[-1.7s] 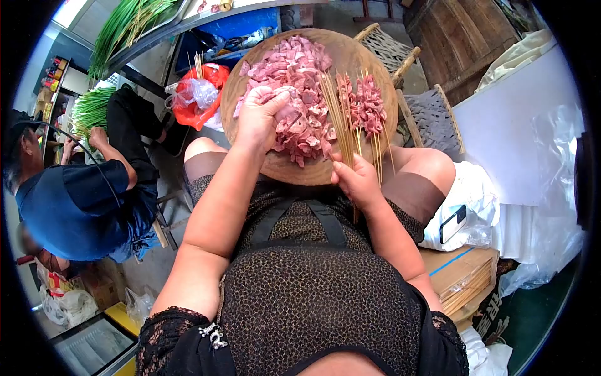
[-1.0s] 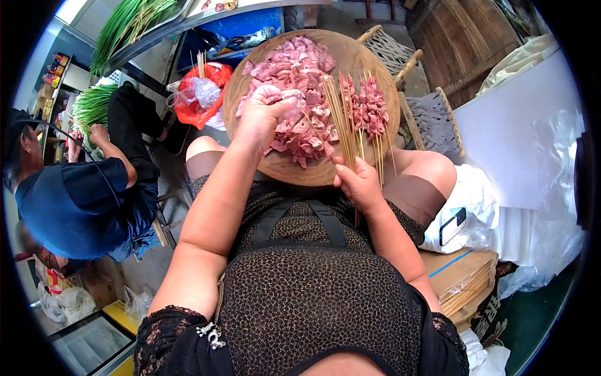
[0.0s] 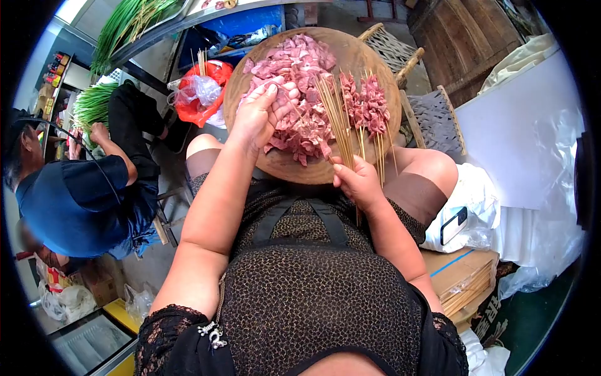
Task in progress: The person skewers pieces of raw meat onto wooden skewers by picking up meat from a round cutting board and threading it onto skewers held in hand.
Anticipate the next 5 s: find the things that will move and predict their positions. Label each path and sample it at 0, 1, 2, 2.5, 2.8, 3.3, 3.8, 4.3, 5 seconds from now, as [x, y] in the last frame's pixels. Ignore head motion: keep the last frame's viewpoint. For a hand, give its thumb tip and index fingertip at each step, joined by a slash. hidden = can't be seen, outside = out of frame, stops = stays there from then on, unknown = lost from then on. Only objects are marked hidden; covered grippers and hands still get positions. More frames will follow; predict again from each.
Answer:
bundle of wooden skewers: [344, 143] [346, 144] [343, 144] [346, 146] [358, 141] [381, 139] [344, 143] stops
wooden skewer with meat: [317, 132] [318, 132] [322, 133] [324, 138] [332, 128] [357, 116] [314, 130] stops
pink raw meat piece: [280, 91] [289, 97] [307, 105] [311, 116] hidden hidden hidden hidden hidden
pale fatty meat piece: hidden hidden hidden hidden [344, 135] [345, 133] [271, 82] [268, 80] [272, 77]
left hand: [272, 86]/[284, 81] [283, 93]/[296, 94] [302, 100]/[316, 95] [304, 101]/[316, 98] [299, 90]/[310, 84] [342, 136]/[330, 135] [271, 87]/[277, 81] [264, 82]/[273, 80] [273, 81]/[281, 77]
right hand: [337, 167]/[333, 160] [340, 167]/[336, 161] [336, 162]/[331, 156] [337, 163]/[332, 158] [346, 158]/[341, 153] [364, 151]/[361, 145] [337, 164]/[333, 158] stops

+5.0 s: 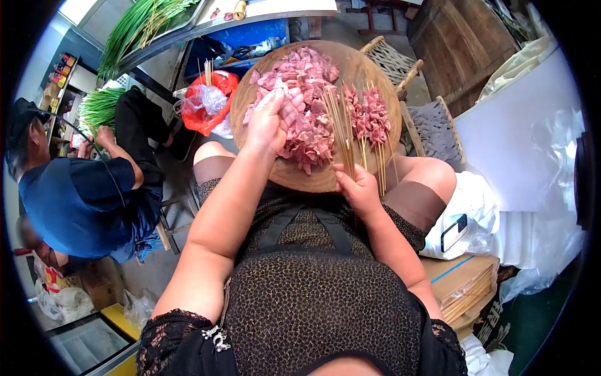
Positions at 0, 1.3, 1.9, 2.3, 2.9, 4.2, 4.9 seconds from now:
bundle of wooden skewers: [346, 152] [349, 149] [349, 150] [348, 150] [346, 150] [383, 147] [346, 153]
wooden skewer with meat: [317, 140] [322, 140] [323, 141] [323, 142] [326, 149] [358, 127] [319, 143]
pale fatty meat piece: [281, 88] [300, 103] [300, 101] [304, 104] [308, 110] hidden hidden
pale fatty meat piece: hidden hidden hidden hidden hidden [351, 133] [280, 93]
left hand: [280, 92]/[288, 89] [300, 103]/[309, 101] [293, 92]/[304, 87] [299, 100]/[309, 96] [313, 107]/[319, 108] [347, 148]/[345, 146] [276, 94]/[284, 89]
right hand: [338, 174]/[334, 168] [341, 170]/[337, 165] [340, 171]/[336, 165] [339, 169]/[335, 164] [337, 167]/[333, 160] [368, 157]/[365, 150] [340, 172]/[335, 167]

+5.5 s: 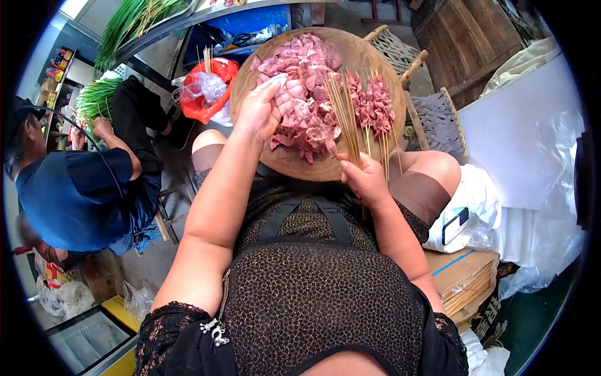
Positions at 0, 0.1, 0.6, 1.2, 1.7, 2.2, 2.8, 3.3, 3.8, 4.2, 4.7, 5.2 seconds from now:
bundle of wooden skewers: [350, 142] [351, 142] [353, 141] [386, 132] [412, 125] [347, 140] [348, 145] [351, 143] [351, 143] [353, 142] [366, 142] [358, 142]
wooden skewer with meat: [321, 131] [322, 130] [324, 129] [356, 103] [380, 123] stops
single wooden skewer: hidden hidden hidden hidden hidden [320, 114] [317, 132] [321, 130] [321, 130] [325, 134] [335, 118] [324, 120]
pale fatty meat piece: [281, 81] [282, 82] [302, 91] hidden hidden hidden hidden hidden hidden hidden hidden hidden
pink raw meat piece: hidden hidden hidden hidden hidden [292, 100] [286, 94] [294, 94] [298, 103] [313, 115] [344, 138] [336, 141]
left hand: [276, 82]/[287, 78] [278, 83]/[289, 79] [295, 89]/[304, 85] [304, 81]/[312, 74] [313, 124]/[306, 120] [293, 95]/[295, 92] [281, 86]/[287, 84] [289, 88]/[292, 86] [297, 96]/[301, 94] [310, 109]/[312, 103] [329, 125]/[329, 121] [293, 96]/[295, 94]
right hand: [344, 163]/[339, 158] [344, 163]/[339, 157] [346, 160]/[340, 155] [372, 144]/[369, 135] [401, 137]/[399, 126] [343, 155]/[335, 156] [341, 165]/[336, 158] [343, 163]/[338, 156] [344, 165]/[340, 159] [345, 163]/[340, 157] [354, 157]/[350, 150] [346, 159]/[342, 152]

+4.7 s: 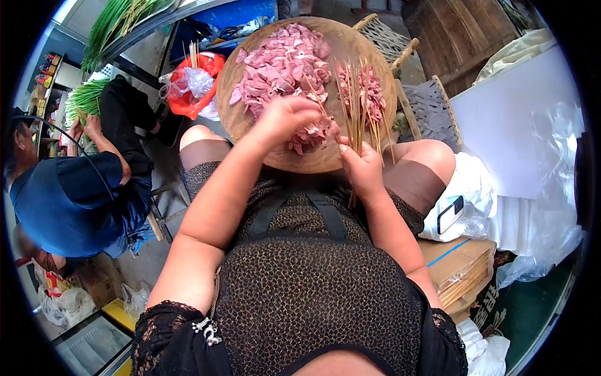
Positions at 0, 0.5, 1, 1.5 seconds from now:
bundle of wooden skewers: [356, 132] [348, 132] [342, 134] [342, 133]
single wooden skewer: [323, 108] [312, 110] [310, 121] [312, 122]
pink raw meat piece: [333, 128] [325, 132] [322, 139] [322, 137]
pink raw meat piece: hidden [281, 89] [279, 83] [292, 93]
left hand: [318, 115]/[317, 111] [280, 87]/[282, 85] [274, 77]/[281, 76] [288, 86]/[294, 86]
right hand: [344, 147]/[340, 141] [336, 150]/[332, 143] [334, 156]/[330, 149] [334, 155]/[331, 148]

